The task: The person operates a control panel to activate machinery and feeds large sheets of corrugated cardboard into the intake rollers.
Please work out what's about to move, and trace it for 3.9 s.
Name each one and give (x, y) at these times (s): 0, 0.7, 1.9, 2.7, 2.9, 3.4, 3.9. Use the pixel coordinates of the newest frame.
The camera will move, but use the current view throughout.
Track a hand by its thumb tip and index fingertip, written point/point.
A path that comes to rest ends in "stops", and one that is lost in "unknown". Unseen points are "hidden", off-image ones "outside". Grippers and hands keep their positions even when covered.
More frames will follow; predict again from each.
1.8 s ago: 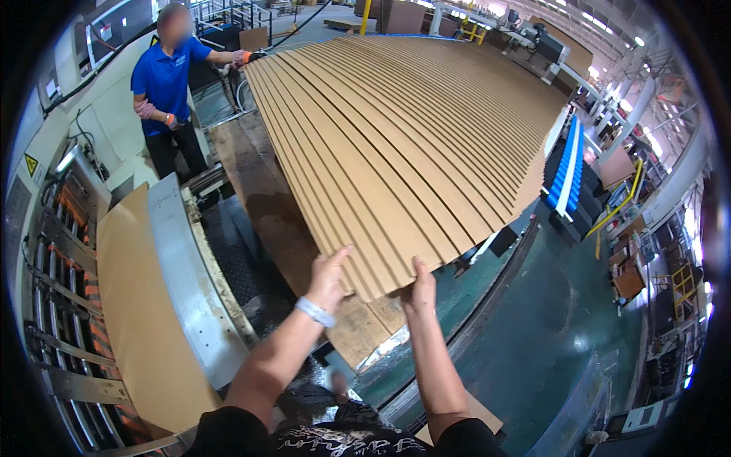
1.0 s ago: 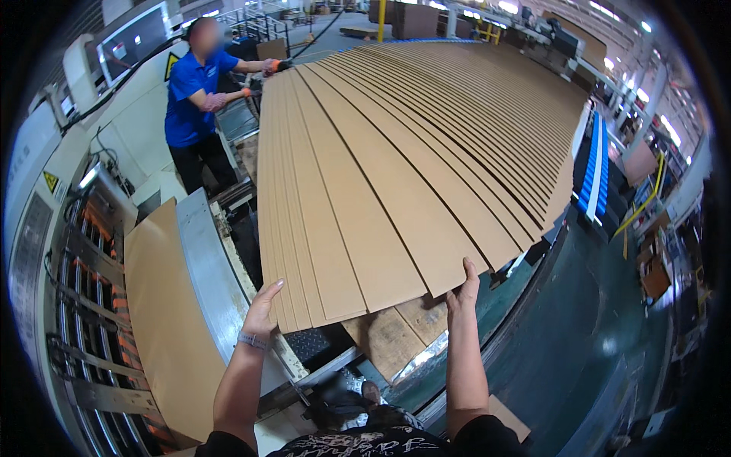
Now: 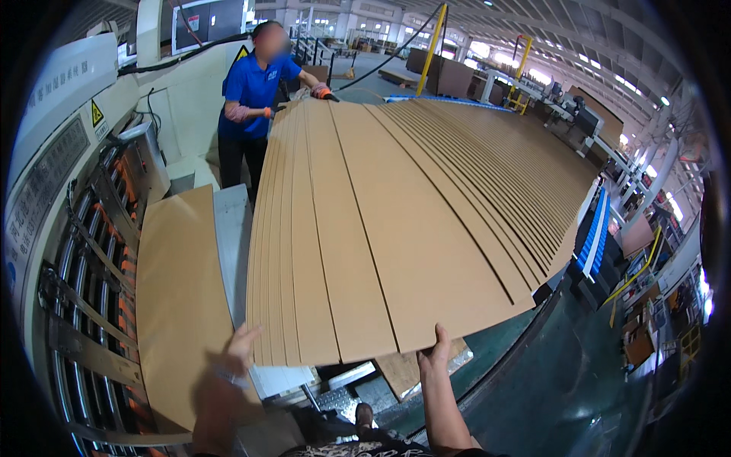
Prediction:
stack of corrugated cardboard sheets: (348, 223) (259, 275) (173, 293) (216, 271) (218, 264) (194, 268) (203, 289)
left hand: (258, 329)/(262, 321) (243, 379)/(262, 369) (191, 408)/(196, 393) (242, 399)/(224, 394) (259, 394)/(235, 400) (244, 382)/(216, 398) (230, 411)/(224, 414)
right hand: (440, 327)/(432, 320) (315, 378)/(309, 371) (248, 401)/(226, 404) (292, 370)/(289, 383) (292, 363)/(287, 373) (303, 364)/(300, 372) (323, 357)/(322, 365)

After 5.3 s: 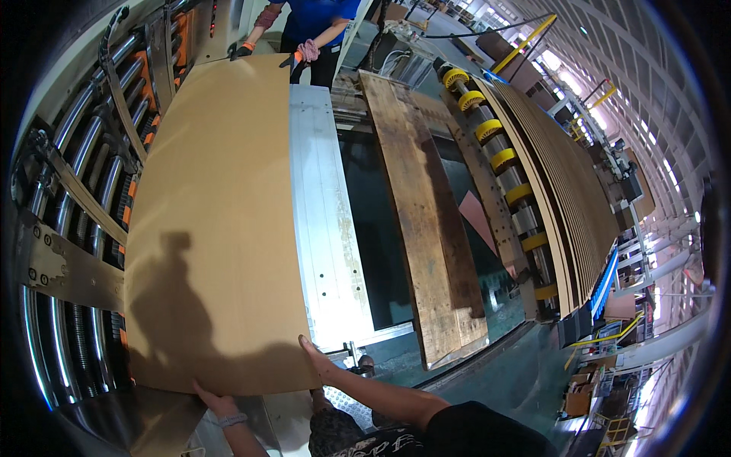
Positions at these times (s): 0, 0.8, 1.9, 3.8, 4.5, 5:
stack of corrugated cardboard sheets: (219, 206) (179, 233) (168, 254) (186, 228) (180, 236) (197, 229)
left hand: (191, 379)/(199, 370) (193, 385)/(199, 372) (204, 386)/(208, 369) stops
right hand: (302, 338)/(295, 342) (312, 336)/(293, 349) (313, 333)/(296, 345) (312, 333)/(295, 343) (312, 372)/(309, 357) (310, 364)/(306, 355)

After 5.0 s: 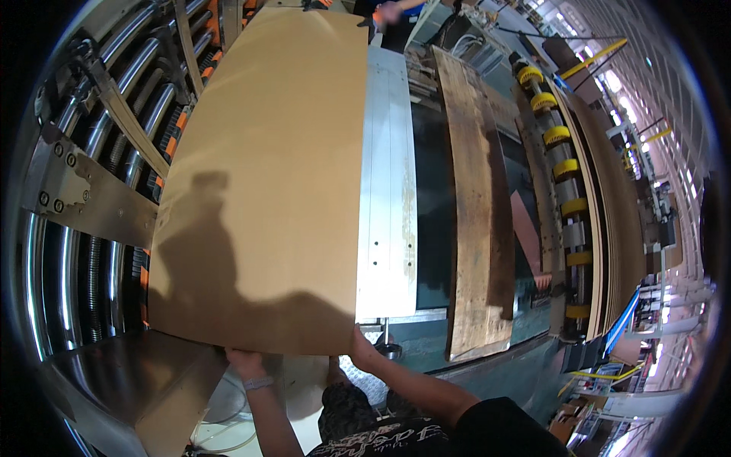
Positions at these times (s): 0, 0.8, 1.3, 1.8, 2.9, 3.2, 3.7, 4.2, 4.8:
stack of corrugated cardboard sheets: (268, 166) (324, 176) (472, 182) stops
stack of corrugated cardboard sheets: (603, 200) (603, 200) (603, 200) (634, 277) (628, 290) (628, 290) (626, 286) (629, 294) (627, 295)
left hand: (227, 337)/(234, 324) (291, 349)/(302, 347) (432, 303)/(433, 306) (460, 322)/(456, 323) (552, 304)/(546, 304) (542, 295)/(532, 298) (594, 302)/(588, 303) (595, 309)/(591, 307) (584, 314)/(580, 310)
right hand: (345, 335)/(342, 324) (302, 317)/(303, 313) (570, 349)/(564, 344) (600, 324)/(591, 324) (593, 332)/(583, 336) (580, 338)/(573, 343) stops

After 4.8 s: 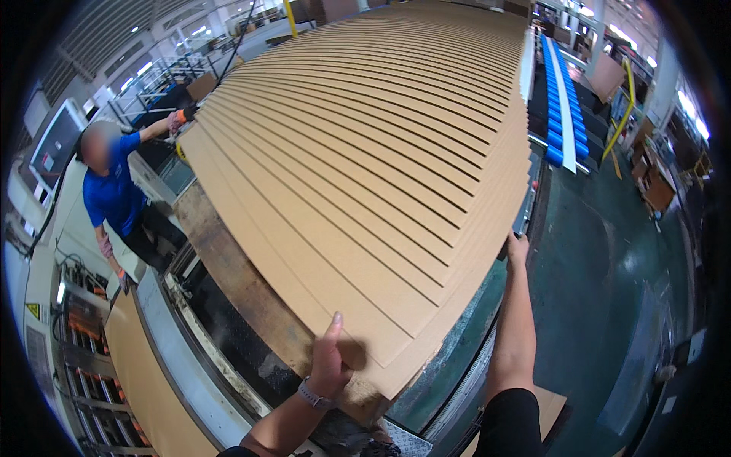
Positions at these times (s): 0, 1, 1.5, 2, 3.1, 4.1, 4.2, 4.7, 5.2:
stack of corrugated cardboard sheets: (337, 217) (373, 239) (373, 257) (295, 273) (269, 368) (224, 381) (225, 377) (223, 360) (214, 333)
left hand: (345, 326)/(350, 314) (354, 392)/(367, 372) (403, 394)/(419, 378) (411, 439)/(409, 414) (416, 407)/(424, 398) outside outside outside outside/(331, 450)
right hand: (510, 227)/(517, 233) (496, 235)/(511, 244) (502, 231)/(517, 239) (518, 235)/(521, 233) (515, 219)/(513, 223) (518, 207)/(511, 217) (524, 205)/(519, 215) (521, 207)/(509, 232) (494, 209)/(491, 218)

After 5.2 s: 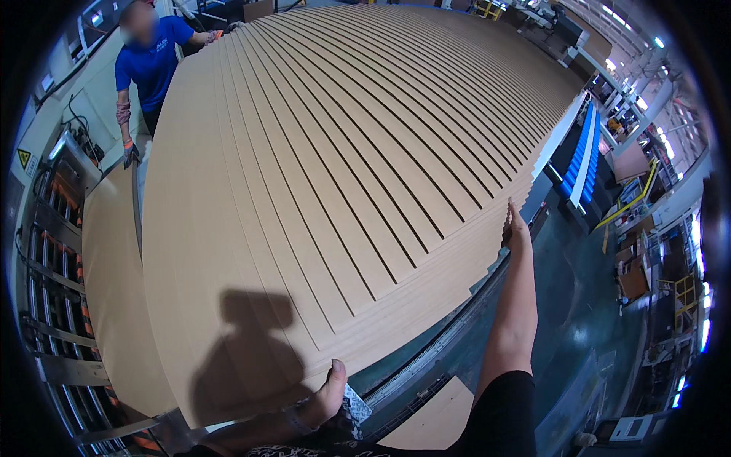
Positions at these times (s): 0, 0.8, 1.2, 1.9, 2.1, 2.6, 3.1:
stack of corrugated cardboard sheets: (268, 200) (186, 194) (187, 197) (164, 202) (167, 207) (178, 198) (170, 190)
left hand: (330, 362)/(336, 355) (138, 333)/(149, 312) (172, 337)/(155, 321) (147, 343)/(166, 312) (156, 349)/(171, 318) (206, 309)/(223, 293) (184, 294)/(201, 277)
right hand: (506, 198)/(498, 207) (401, 252)/(393, 273) (418, 255)/(399, 250) (396, 250)/(383, 243) (392, 258)/(382, 252) (382, 267)/(369, 258) (382, 253)/(372, 246)

